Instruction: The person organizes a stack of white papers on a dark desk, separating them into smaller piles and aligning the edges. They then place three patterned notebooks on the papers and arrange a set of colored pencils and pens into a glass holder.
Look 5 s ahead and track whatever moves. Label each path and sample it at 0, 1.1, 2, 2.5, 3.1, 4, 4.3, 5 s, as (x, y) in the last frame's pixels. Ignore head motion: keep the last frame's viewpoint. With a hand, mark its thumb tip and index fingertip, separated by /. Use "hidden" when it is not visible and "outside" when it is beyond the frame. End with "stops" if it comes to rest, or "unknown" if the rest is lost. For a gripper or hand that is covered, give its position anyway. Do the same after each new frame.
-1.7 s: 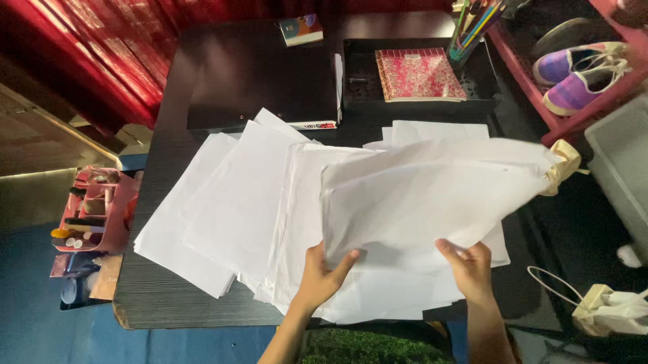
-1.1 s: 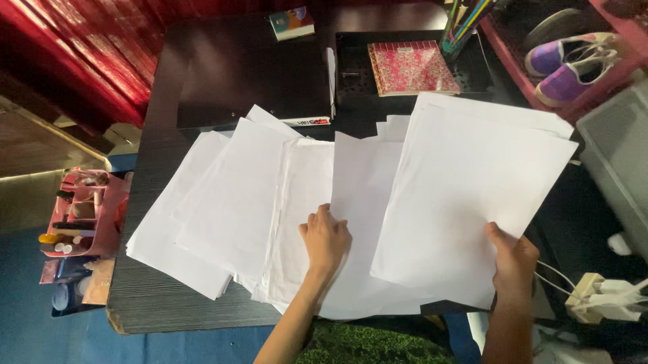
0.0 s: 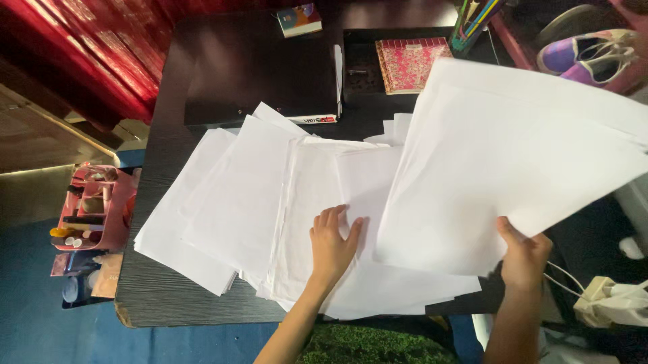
stack of white papers: (486, 167) (420, 209) (524, 173) (433, 188) (442, 193) (410, 185) (387, 201) (356, 183)
left hand: (363, 219)/(345, 202) (353, 258)/(348, 231) (317, 234)/(280, 207) (328, 241)/(332, 235) (329, 223)/(292, 201) (352, 266)/(333, 239) (327, 253)/(324, 251) (322, 237)/(325, 240)
right hand: (498, 222)/(501, 220) (441, 225)/(449, 195) (524, 232)/(516, 240) (443, 231)/(437, 227) (452, 236)/(460, 219) (426, 228)/(451, 201) (408, 234)/(411, 221) (399, 235)/(403, 220)

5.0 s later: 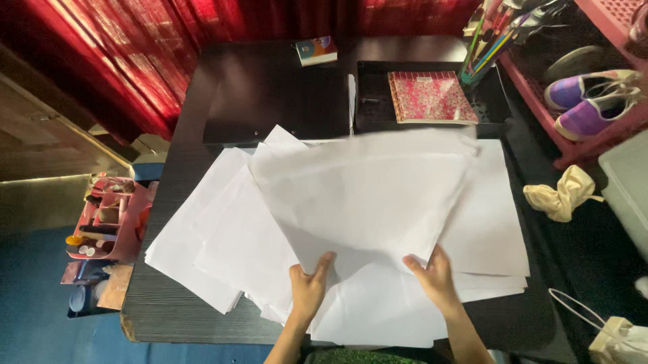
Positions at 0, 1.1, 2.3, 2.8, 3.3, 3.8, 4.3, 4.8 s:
stack of white papers: (364, 202) (288, 95) stops
stack of white papers: (481, 217) (481, 217) (429, 243) (399, 262) (394, 256) (399, 260) (395, 268) (399, 243)
left hand: (330, 255)/(332, 257) (317, 135)/(317, 133) (266, 205)/(246, 195) (270, 208)/(237, 180) (242, 218)/(245, 217) (340, 256)/(336, 247) (344, 264)/(327, 248) (342, 254)/(322, 223)
right hand: (406, 255)/(410, 241) (397, 253)/(396, 240) (460, 262)/(485, 234) (427, 269)/(447, 240) (417, 267)/(441, 236) (453, 242)/(434, 247) (426, 249)/(424, 253) (430, 261)/(431, 251)

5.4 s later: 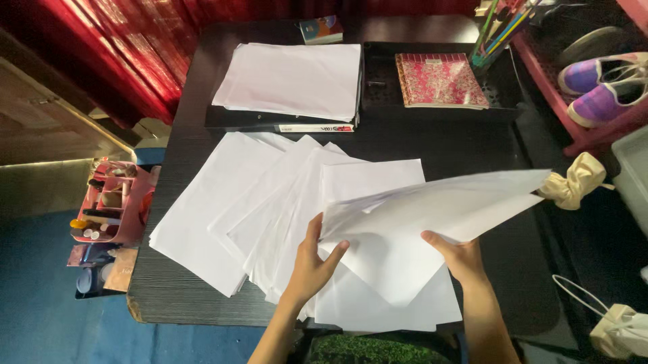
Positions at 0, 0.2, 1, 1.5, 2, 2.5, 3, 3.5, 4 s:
stack of white papers: (415, 227) (451, 187) (450, 232) (427, 224) (449, 194) (461, 207) (469, 218) (458, 225) (498, 205)
left hand: (345, 243)/(331, 213) (341, 239)/(312, 217) (361, 248)/(368, 237) (352, 240)/(346, 231) (333, 233)/(302, 210) (335, 245)/(340, 236) (364, 251)/(348, 218) (335, 232)/(313, 202) (326, 235)/(295, 213)
right hand: (425, 235)/(434, 212) (465, 219)/(481, 196) (474, 248)/(475, 223) (455, 240)/(465, 221) (460, 233)/(461, 228) (473, 245)/(466, 254) (455, 237)/(463, 220) (462, 236)/(470, 223) (489, 247)/(484, 233)

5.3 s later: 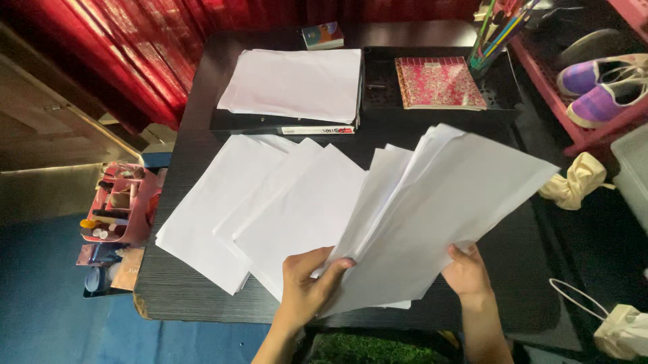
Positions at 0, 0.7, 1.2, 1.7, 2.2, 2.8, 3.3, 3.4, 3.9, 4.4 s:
stack of white papers: (430, 217) (426, 217) (486, 204) (505, 206) (497, 238) (492, 248) (479, 236) (466, 258) (433, 217) (445, 204)
left hand: (351, 262)/(348, 256) (354, 250)/(351, 240) (304, 215)/(278, 192) (302, 229)/(279, 201) (301, 229)/(281, 204) (304, 222)/(300, 215) (373, 304)/(380, 259) (378, 301)/(388, 260) (366, 268)/(367, 242) (281, 219)/(253, 196)
right hand: (451, 245)/(443, 227) (435, 241)/(441, 223) (489, 246)/(521, 219) (490, 246)/(489, 232) (494, 249)/(486, 245) (488, 261)/(481, 257) (486, 239)/(475, 205) (497, 237)/(480, 200) (446, 233)/(463, 200) (468, 232)/(476, 219)

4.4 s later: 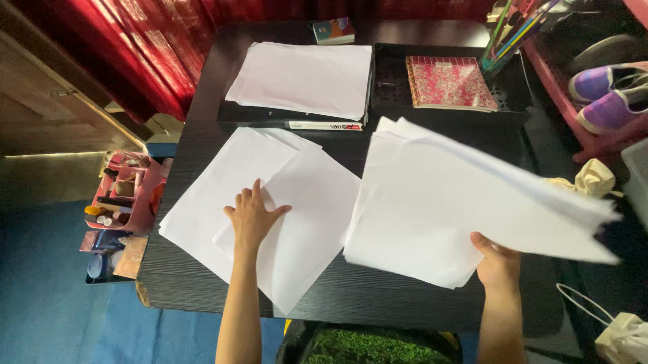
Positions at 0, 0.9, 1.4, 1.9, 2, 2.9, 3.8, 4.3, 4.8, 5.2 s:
stack of white papers: (456, 202) (453, 262) (460, 254) (405, 225) (402, 219) (298, 63) (315, 76) stops
stack of white papers: (215, 200) (215, 200) (215, 200) (215, 200) (215, 200) (215, 200) (291, 189) (359, 234) (370, 244) (383, 240)
left hand: (288, 210)/(261, 186) (366, 321)/(375, 272) (348, 285)/(350, 266) (350, 261)/(341, 240) (350, 260)/(341, 241) (296, 93)/(295, 97) (245, 197)/(217, 190) (315, 219)/(311, 223) (323, 237)/(325, 228) (324, 239)/(331, 236)
right hand: (477, 232)/(485, 219) (460, 236)/(465, 209) (458, 233)/(471, 203) (431, 243)/(433, 225) (427, 242)/(429, 230) (409, 248)/(409, 247) (413, 213)/(414, 214) (405, 208)/(415, 193) (424, 229)/(437, 211) (438, 244)/(436, 235)

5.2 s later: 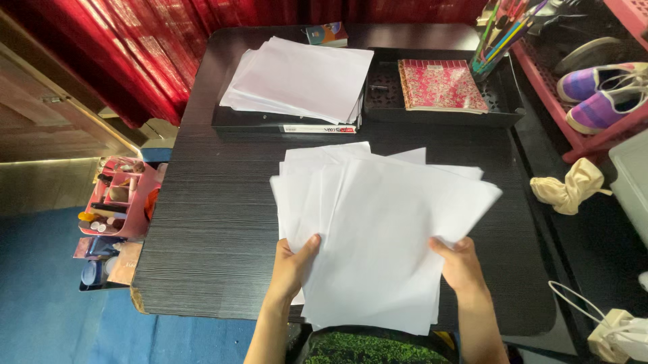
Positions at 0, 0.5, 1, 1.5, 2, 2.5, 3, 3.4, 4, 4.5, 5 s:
stack of white papers: (375, 238) (397, 240) (456, 297) (404, 242) (415, 203) (378, 172) (280, 67) (302, 87) (303, 90) (300, 86) (299, 78)
left hand: (317, 239)/(324, 236) (304, 226)/(311, 213) (305, 225)/(291, 214) (332, 256)/(331, 240) (342, 247)/(321, 208) (329, 227)/(334, 228) (296, 102)/(299, 107) (309, 112)/(299, 121) (319, 158)/(319, 160) (317, 107)/(304, 127) (320, 92)/(311, 92)
right hand: (430, 240)/(427, 232) (443, 254)/(448, 229) (507, 288)/(470, 265) (449, 239)/(440, 223) (461, 220)/(470, 187) (403, 238)/(404, 226) (406, 230)/(403, 225) stops

